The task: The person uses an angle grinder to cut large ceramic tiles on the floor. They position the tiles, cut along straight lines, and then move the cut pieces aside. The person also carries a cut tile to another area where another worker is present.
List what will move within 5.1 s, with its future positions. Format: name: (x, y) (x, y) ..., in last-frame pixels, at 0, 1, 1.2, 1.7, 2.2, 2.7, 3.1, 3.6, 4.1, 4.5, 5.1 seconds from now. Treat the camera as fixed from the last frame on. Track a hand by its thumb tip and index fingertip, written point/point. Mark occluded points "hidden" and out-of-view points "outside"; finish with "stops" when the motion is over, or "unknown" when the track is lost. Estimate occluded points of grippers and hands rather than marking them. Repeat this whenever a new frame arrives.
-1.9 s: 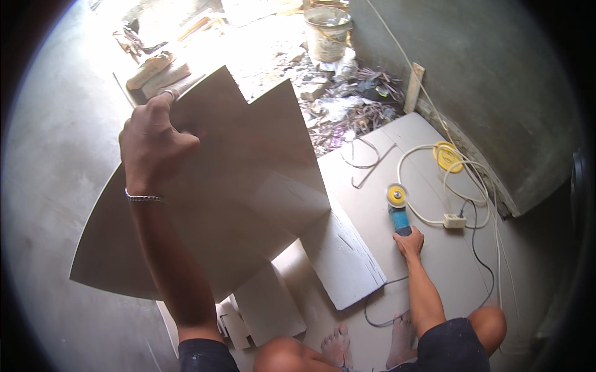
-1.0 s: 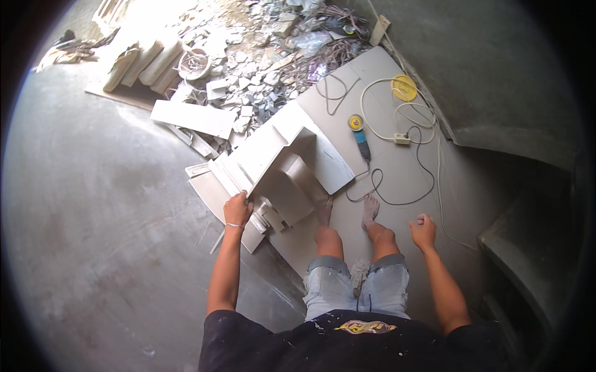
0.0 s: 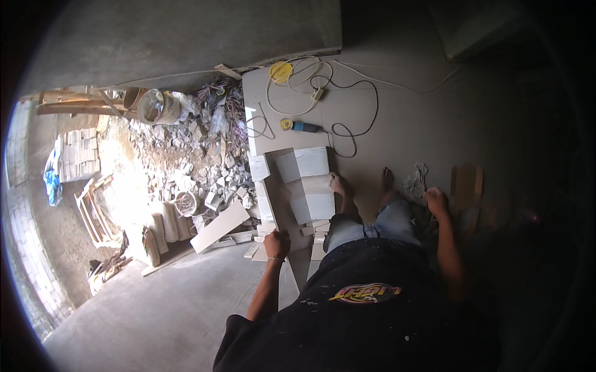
large notched ceramic tile: (287, 221) (446, 106) (477, 99) (523, 108) (552, 132) (564, 144) (569, 143) hidden hidden hidden hidden
left hand: (287, 231)/(282, 237) (430, 119)/(425, 117) (468, 102)/(463, 98) (521, 103)/(517, 97) (551, 128)/(549, 122) (565, 143)/(563, 138) (570, 145)/(569, 142) unknown
right hand: (425, 194)/(429, 193) (475, 238)/(473, 239) (485, 231)/(482, 232) (509, 222)/(508, 223) (536, 223)/(534, 224) (549, 217)/(547, 217) (566, 209)/(565, 210) (574, 190)/(573, 191) unknown

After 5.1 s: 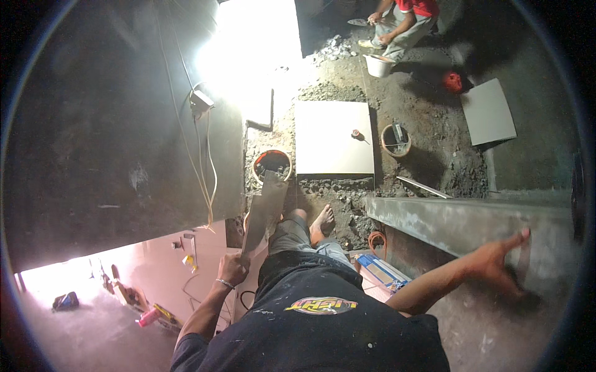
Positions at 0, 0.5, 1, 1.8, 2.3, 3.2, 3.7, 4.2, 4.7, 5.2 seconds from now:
large notched ceramic tile: (264, 219) (273, 188) (247, 146) (267, 67) (271, 70) (276, 83) (276, 82) (267, 77) (300, 54) (403, 99)
left hand: (249, 260)/(246, 259) (261, 234)/(250, 235) (237, 128)/(226, 123) (261, 59)/(256, 63) (271, 60)/(268, 62) (272, 69)/(269, 68) (271, 69)/(268, 70) (255, 64)/(251, 65) (292, 29)/(289, 31) (413, 77)/(406, 73)
right hand: (521, 217)/(533, 285) (515, 229)/(528, 288) (513, 249)/(520, 294) (459, 125)/(486, 155) (446, 108)/(474, 129) (435, 100)/(465, 118) (422, 95)/(454, 112) (421, 85)/(450, 107) (507, 180)/(528, 245) (466, 214)/(474, 263)

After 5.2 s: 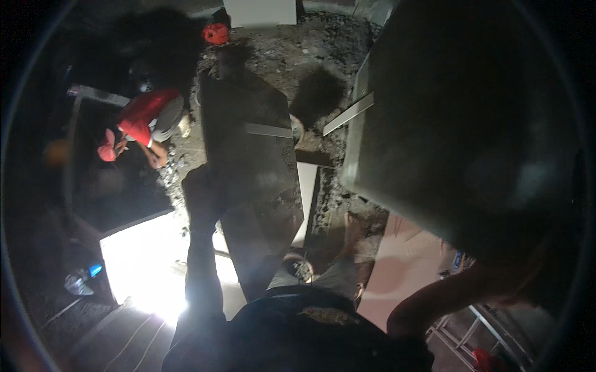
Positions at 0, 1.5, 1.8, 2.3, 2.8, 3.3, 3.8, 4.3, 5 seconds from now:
large notched ceramic tile: (251, 177) (334, 109) (344, 106) (347, 108) (346, 109) (344, 114) stops
left hand: (221, 173)/(214, 178) (340, 90)/(338, 92) (365, 91)/(360, 94) (369, 95)/(365, 97) (367, 104)/(360, 106) (248, 257)/(242, 258) (263, 241)/(261, 241) (247, 261)/(230, 265) (272, 278)/(271, 279)
right hand: (445, 165)/(496, 181) (460, 155)/(507, 167) (460, 157)/(508, 169) (462, 157)/(510, 171) (465, 162)/(515, 177) (493, 151)/(538, 194) (541, 150)/(557, 215) (539, 145)/(556, 192) (533, 142)/(567, 161)

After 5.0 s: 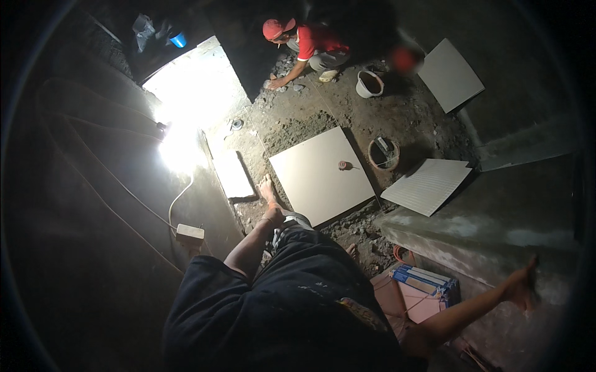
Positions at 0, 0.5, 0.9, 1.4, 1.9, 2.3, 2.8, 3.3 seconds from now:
left hand: (279, 221)/(276, 221) (273, 204)/(270, 205) (282, 215)/(280, 215) (278, 213)/(275, 213) (281, 213)/(278, 215) (271, 210)/(270, 208) (416, 213)/(431, 194) (448, 227)/(450, 208)
right hand: (534, 258)/(544, 285) (534, 259)/(544, 285) (534, 259)/(544, 284) (532, 256)/(542, 280) (536, 259)/(540, 285) (526, 271)/(534, 287) (485, 265)/(494, 288) (301, 328)/(297, 331)

